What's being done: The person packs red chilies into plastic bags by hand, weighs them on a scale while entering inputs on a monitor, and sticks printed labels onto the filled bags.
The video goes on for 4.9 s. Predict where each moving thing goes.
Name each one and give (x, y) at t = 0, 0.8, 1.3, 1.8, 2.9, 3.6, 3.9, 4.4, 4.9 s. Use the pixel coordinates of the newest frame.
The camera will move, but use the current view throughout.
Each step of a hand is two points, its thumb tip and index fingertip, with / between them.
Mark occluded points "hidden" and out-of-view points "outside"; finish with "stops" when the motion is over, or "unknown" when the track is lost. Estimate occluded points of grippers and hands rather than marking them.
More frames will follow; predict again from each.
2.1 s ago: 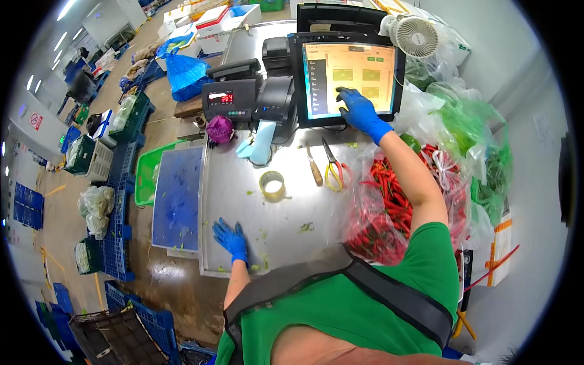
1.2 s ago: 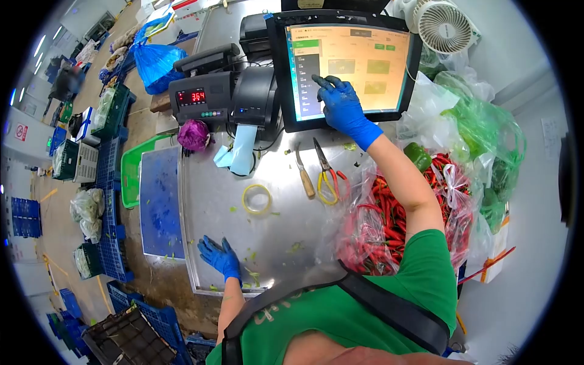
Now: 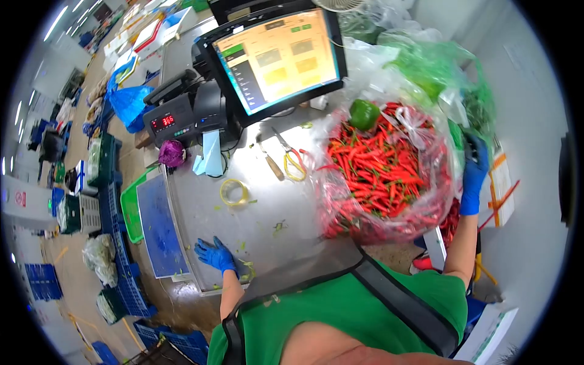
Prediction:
green bell pepper: (364, 114) (364, 114) (364, 114) (364, 114) (365, 114) (293, 130) (305, 118) stops
small clear plastic bag: hidden (351, 244) (353, 257) (356, 278) (288, 255) (278, 249) (268, 259) (271, 242) (258, 248)
left hand: (215, 239)/(198, 240) (257, 305)/(259, 296) (309, 312)/(310, 309) (352, 287)/(345, 275) (265, 269)/(262, 264) (265, 265)/(246, 240) (248, 248)/(247, 238) (253, 251)/(247, 249) (244, 245)/(223, 224)
right hand: (466, 144)/(469, 135) (363, 258)/(364, 255) (360, 257)/(363, 262) (338, 302)/(341, 300) (354, 148)/(359, 137) (291, 141)/(295, 118) (252, 249)/(251, 223) (314, 254)/(311, 250) (371, 194)/(369, 145)

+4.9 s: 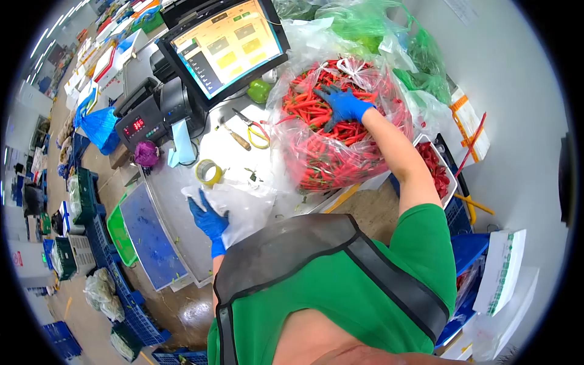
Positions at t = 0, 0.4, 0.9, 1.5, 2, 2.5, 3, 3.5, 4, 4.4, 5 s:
small clear plastic bag: (239, 208) (231, 213) (232, 228) (251, 66) (307, 59) (322, 75) (279, 100) (244, 136) (294, 69) (337, 59) (338, 51)
handful of red chilies: hidden hidden hidden (340, 110) (366, 67) (333, 85) (276, 100) (247, 130) hidden hidden hidden
handful of red chilies: hidden hidden hidden hidden hidden hidden hidden hidden (333, 121) (370, 94) (348, 83)
left hand: (226, 210)/(201, 190) (189, 211)/(169, 210) (197, 220)/(199, 217) (228, 100)/(201, 63) (334, 71)/(326, 30) (342, 111)/(332, 89) (252, 115)/(252, 109) (217, 167)/(226, 161) (268, 30)/(278, 22) (301, 54)/(296, 40) (354, 78)/(343, 65)
right hand: (330, 130)/(316, 89) (345, 133)/(317, 104) (344, 132)/(314, 102) (353, 121)/(335, 89) (372, 88)/(368, 49) (316, 71)/(306, 73) (359, 126)/(344, 101) (343, 130)/(330, 90) (349, 132)/(339, 107) (375, 108)/(376, 81) (328, 73)/(320, 73)

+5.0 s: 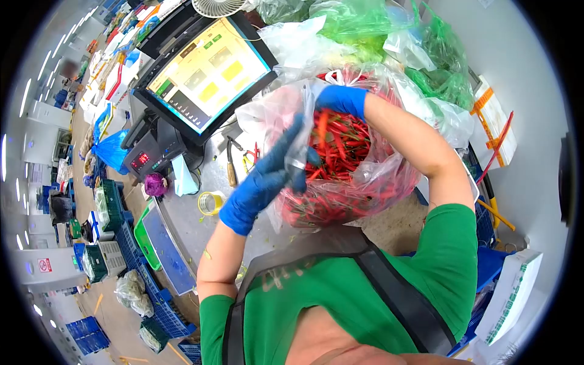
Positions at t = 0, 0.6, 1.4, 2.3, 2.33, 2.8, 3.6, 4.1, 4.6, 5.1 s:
small clear plastic bag: (281, 119) (234, 139) (230, 222) (263, 132) (271, 129) (281, 127) (234, 139) (253, 138) (254, 140) (266, 135)
handful of red chilies: hidden hidden hidden (338, 102) (337, 101) (280, 119) hidden hidden hidden hidden
handful of red chilies: hidden hidden hidden hidden hidden hidden hidden hidden (325, 147) (326, 130)
left hand: (289, 176)/(300, 125) (152, 137)/(169, 117) (199, 269)/(203, 260) (193, 102)/(235, 97) (198, 100)/(241, 95) (214, 131)/(266, 125) (179, 135)/(216, 115) (186, 150)/(225, 128) (185, 138)/(224, 116) (211, 146)/(250, 121)
right hand: (296, 120)/(289, 118) (315, 138)/(304, 120) (306, 161)/(277, 135) (348, 124)/(342, 78) (345, 126)/(337, 80) (244, 106)/(235, 105) (342, 177)/(321, 151) (332, 167)/(317, 148) (336, 160)/(321, 144) (338, 150)/(322, 113)

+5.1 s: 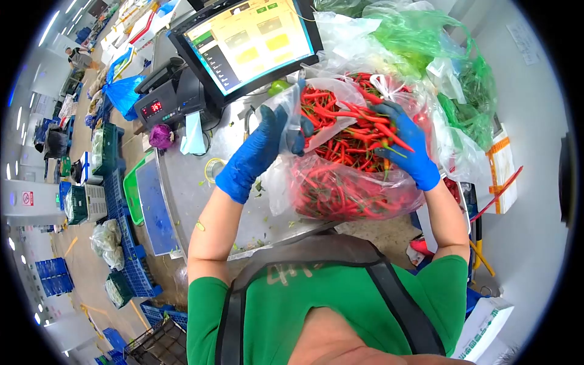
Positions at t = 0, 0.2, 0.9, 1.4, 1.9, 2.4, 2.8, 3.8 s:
small clear plastic bag: (319, 111) (301, 114) (316, 105) (304, 107) (305, 107) (304, 111) (298, 115) (276, 122)
handful of red chilies: hidden hidden hidden hidden hidden (364, 142) (336, 126) hidden
left hand: (262, 104)/(302, 93) (325, 110)/(352, 118) (259, 75)/(283, 81) (279, 96)/(298, 94) (247, 80)/(268, 73) (242, 95)/(273, 90) (274, 100)/(308, 99) (168, 126)/(206, 110)
right hand: (377, 149)/(377, 109) (323, 132)/(308, 110) (357, 69)/(352, 68) (335, 163)/(324, 151) (327, 154)/(320, 144) (372, 149)/(365, 120) (295, 112)/(287, 110) (347, 81)/(334, 74)

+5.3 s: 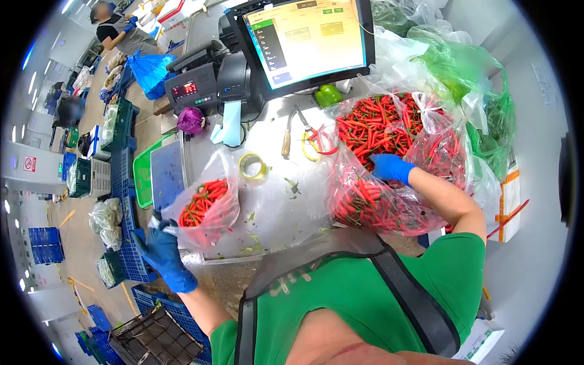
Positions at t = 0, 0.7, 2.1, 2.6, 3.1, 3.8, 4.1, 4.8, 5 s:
small clear plastic bag: (205, 204) (207, 205) (205, 204) (205, 204) (205, 204) (206, 205) (208, 203) (195, 214) (196, 215)
handful of red chilies: hidden hidden hidden hidden (350, 139) (408, 149) (422, 138) (190, 212) (206, 214)
left hand: (134, 235)/(152, 212) (177, 246)/(181, 234) (323, 186)/(325, 175) (332, 183)/(332, 169) (319, 183)/(317, 170) (227, 241)/(206, 241) (196, 233)/(175, 240) (156, 247)/(163, 224) (164, 252)/(177, 227)
right hand: (367, 175)/(369, 157) (370, 178)/(366, 159) (355, 140)/(348, 117) (351, 157)/(347, 118) (363, 156)/(352, 133) (411, 159)/(411, 130) (420, 150)/(418, 124) (202, 213)/(190, 204) (198, 227)/(194, 219)

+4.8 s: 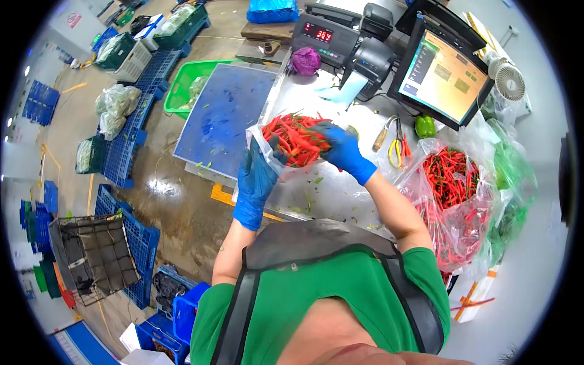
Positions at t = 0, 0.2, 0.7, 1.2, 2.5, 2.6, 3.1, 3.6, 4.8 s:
small clear plastic bag: (290, 144) (292, 146) (285, 148) (295, 148) (303, 139) (304, 141) (309, 150) (312, 143) (308, 164)
handful of red chilies: (303, 139) (302, 152) hidden hidden hidden hidden hidden hidden hidden
left hand: (243, 151)/(262, 130) (254, 162)/(275, 144) (231, 158)/(249, 144) (251, 155)/(268, 145) (230, 143)/(254, 135) (233, 148)/(255, 137) (262, 168)/(262, 152) (250, 172)/(245, 159) (234, 143)/(263, 136)
right hand: (314, 148)/(311, 131) (282, 159)/(281, 148) (294, 132)/(278, 125) (338, 133)/(341, 118) (325, 70)/(330, 62) (323, 70)/(330, 63) (331, 70)/(332, 62) (321, 62)/(324, 59) (359, 132)/(355, 131)

